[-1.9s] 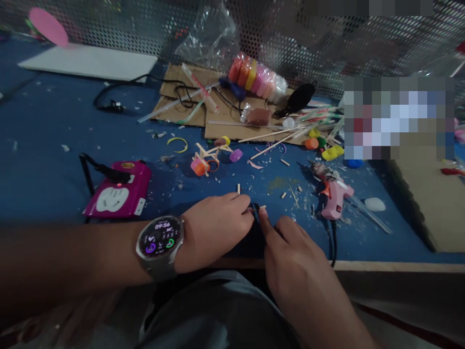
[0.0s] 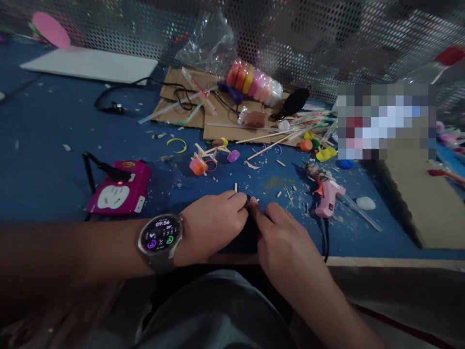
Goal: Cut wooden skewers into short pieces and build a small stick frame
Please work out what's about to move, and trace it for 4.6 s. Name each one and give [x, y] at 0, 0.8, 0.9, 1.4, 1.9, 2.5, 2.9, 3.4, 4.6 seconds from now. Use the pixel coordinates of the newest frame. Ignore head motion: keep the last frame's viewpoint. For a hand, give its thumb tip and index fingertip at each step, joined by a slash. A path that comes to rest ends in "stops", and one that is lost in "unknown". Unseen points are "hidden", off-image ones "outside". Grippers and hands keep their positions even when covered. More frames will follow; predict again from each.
red and black utility knife: [252, 212] [252, 214] [252, 214] [253, 215] [253, 215] [252, 215] [256, 218] [253, 214] [286, 181]
left hand: [238, 226]/[238, 217] [239, 228]/[239, 217] [236, 222]/[238, 216] [236, 218]/[237, 214] [237, 217]/[238, 214] [239, 221]/[238, 213] [237, 216]/[240, 211] [238, 216]/[238, 213] [234, 201]/[230, 207]
right hand: [269, 225]/[249, 200] [267, 230]/[250, 203] [268, 228]/[249, 202] [270, 228]/[251, 203] [268, 231]/[250, 204] [267, 227]/[248, 200] [270, 233]/[254, 207] [269, 228]/[250, 204] [270, 181]/[263, 181]

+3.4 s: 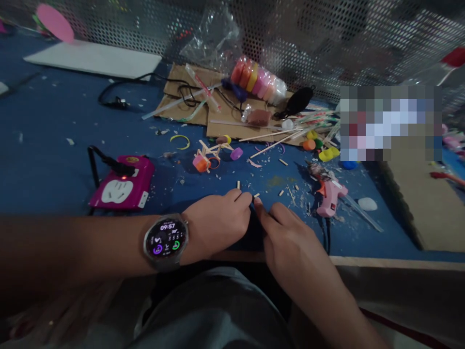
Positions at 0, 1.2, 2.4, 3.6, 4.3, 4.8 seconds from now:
red and black utility knife: [255, 212] [289, 180] [290, 176] [283, 172] [287, 180] [280, 166]
left hand: [240, 214]/[240, 211] [236, 199]/[232, 205] [248, 196]/[241, 207] [244, 192]/[241, 204] [232, 200]/[233, 209] [234, 195]/[233, 200]
right hand: [271, 227]/[253, 202] [273, 180]/[266, 179] [257, 200]/[260, 214] [256, 198]/[262, 214] [260, 203]/[260, 212] [266, 190]/[257, 197]

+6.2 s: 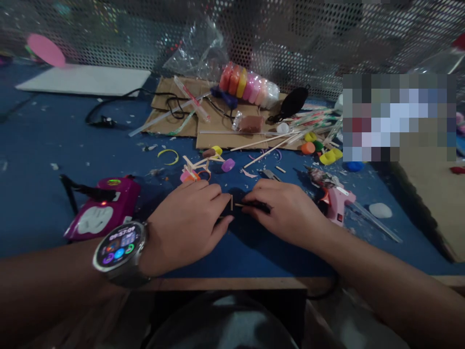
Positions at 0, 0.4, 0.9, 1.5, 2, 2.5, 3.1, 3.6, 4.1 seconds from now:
red and black utility knife: [275, 178] [277, 179] [278, 180] [279, 181] [271, 176] [284, 189] [285, 192] [258, 177] [260, 179]
wooden skewer: hidden hidden hidden hidden hidden [226, 218] [239, 213] [240, 219] [237, 218]
short wooden stick piece: [239, 205] [237, 205] [238, 206] [238, 208] [241, 208] [241, 208] [241, 208] [239, 209] [240, 215]
left hand: [230, 215]/[228, 204] [230, 213]/[225, 216] [228, 214]/[223, 219] [228, 215]/[222, 220] [227, 218]/[222, 221] [223, 217]/[218, 222] [232, 211]/[228, 216] [231, 219]/[231, 224] [228, 218]/[232, 218]
right hand: [246, 207]/[242, 206] [244, 205]/[244, 209] [245, 207]/[245, 208] [245, 210]/[245, 210] [250, 201]/[248, 206] [277, 193]/[276, 175] [276, 192]/[267, 177] [245, 208]/[245, 214] [249, 214]/[246, 218]

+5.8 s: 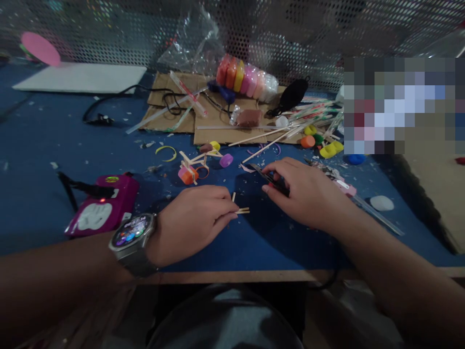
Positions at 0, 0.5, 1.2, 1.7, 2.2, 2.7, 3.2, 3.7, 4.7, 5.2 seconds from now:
red and black utility knife: [278, 184] [261, 174] [262, 174] [263, 174] [263, 173] [286, 192] [285, 240] [259, 237] [237, 217] [239, 215]
left hand: [234, 212]/[237, 214] [231, 211]/[232, 215] [230, 206]/[228, 212] [229, 210]/[233, 206] [229, 212]/[232, 209] [231, 217]/[231, 218] [231, 215]/[229, 216] [230, 213]/[228, 219] [234, 213]/[230, 220] [222, 210]/[229, 222]
right hand: [267, 186]/[264, 177] [250, 214]/[247, 215] [251, 211]/[247, 215] [250, 210]/[246, 214] [250, 209]/[246, 208] [284, 197]/[279, 184] [286, 247]/[273, 215] [286, 288]/[250, 239] [242, 293]/[233, 221] [246, 288]/[234, 220]

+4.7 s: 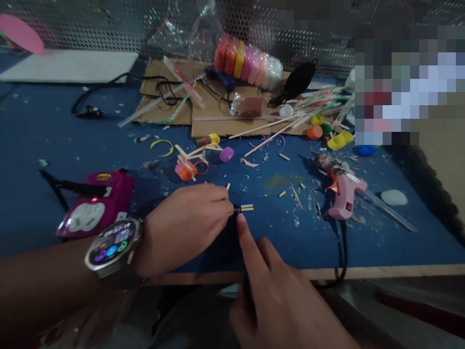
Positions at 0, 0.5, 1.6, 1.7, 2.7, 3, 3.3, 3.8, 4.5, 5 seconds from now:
red and black utility knife: [239, 214] [241, 213] [236, 208] [238, 207] [241, 216] [296, 258] [299, 197] [287, 196] [281, 204] [292, 244]
wooden skewer: [244, 209] [245, 210] [245, 207] [246, 207] [244, 208] [243, 208] [243, 211] [255, 212] [254, 224] [250, 222]
left hand: [235, 211]/[231, 218] [222, 208]/[230, 220] [223, 205]/[230, 222] [223, 205]/[229, 219] [222, 205]/[233, 215] [226, 209]/[229, 217] [233, 210]/[230, 214] [235, 212]/[238, 215] [245, 228]/[242, 233] [238, 229]/[234, 243]
right hand: [245, 294]/[234, 219] [249, 289]/[235, 218] [244, 284]/[230, 216] [247, 284]/[231, 216] [256, 294]/[238, 218] [295, 270]/[266, 207] [299, 205]/[281, 175] [268, 206]/[264, 205] [269, 214]/[282, 231] [305, 262]/[279, 215]

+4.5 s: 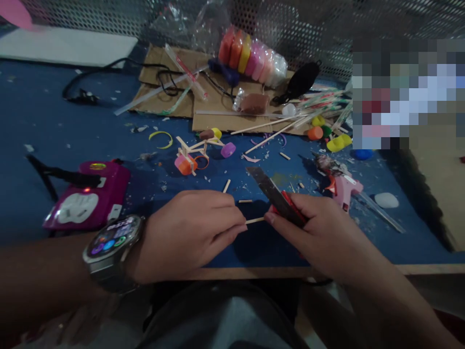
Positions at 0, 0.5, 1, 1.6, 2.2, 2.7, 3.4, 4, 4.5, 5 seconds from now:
red and black utility knife: [281, 202] [291, 242] [270, 248] [267, 243] [256, 227] [258, 231] [254, 230] [253, 230] [254, 231] [251, 222]
left hand: [245, 224]/[242, 230] [237, 226]/[232, 239] [240, 226]/[232, 238] [239, 226]/[230, 240] [229, 231]/[229, 241] [230, 235]/[239, 235] [231, 228]/[233, 241] [234, 233]/[232, 242] [229, 230]/[233, 239] [230, 228]/[234, 238]
right hand: [269, 212]/[281, 229] [302, 260]/[279, 212] [286, 273]/[262, 224] [279, 269]/[261, 224] [283, 276]/[260, 224] [288, 285]/[264, 229] [282, 287]/[254, 228] [281, 283]/[254, 226] [277, 281]/[255, 224] [272, 279]/[256, 223]

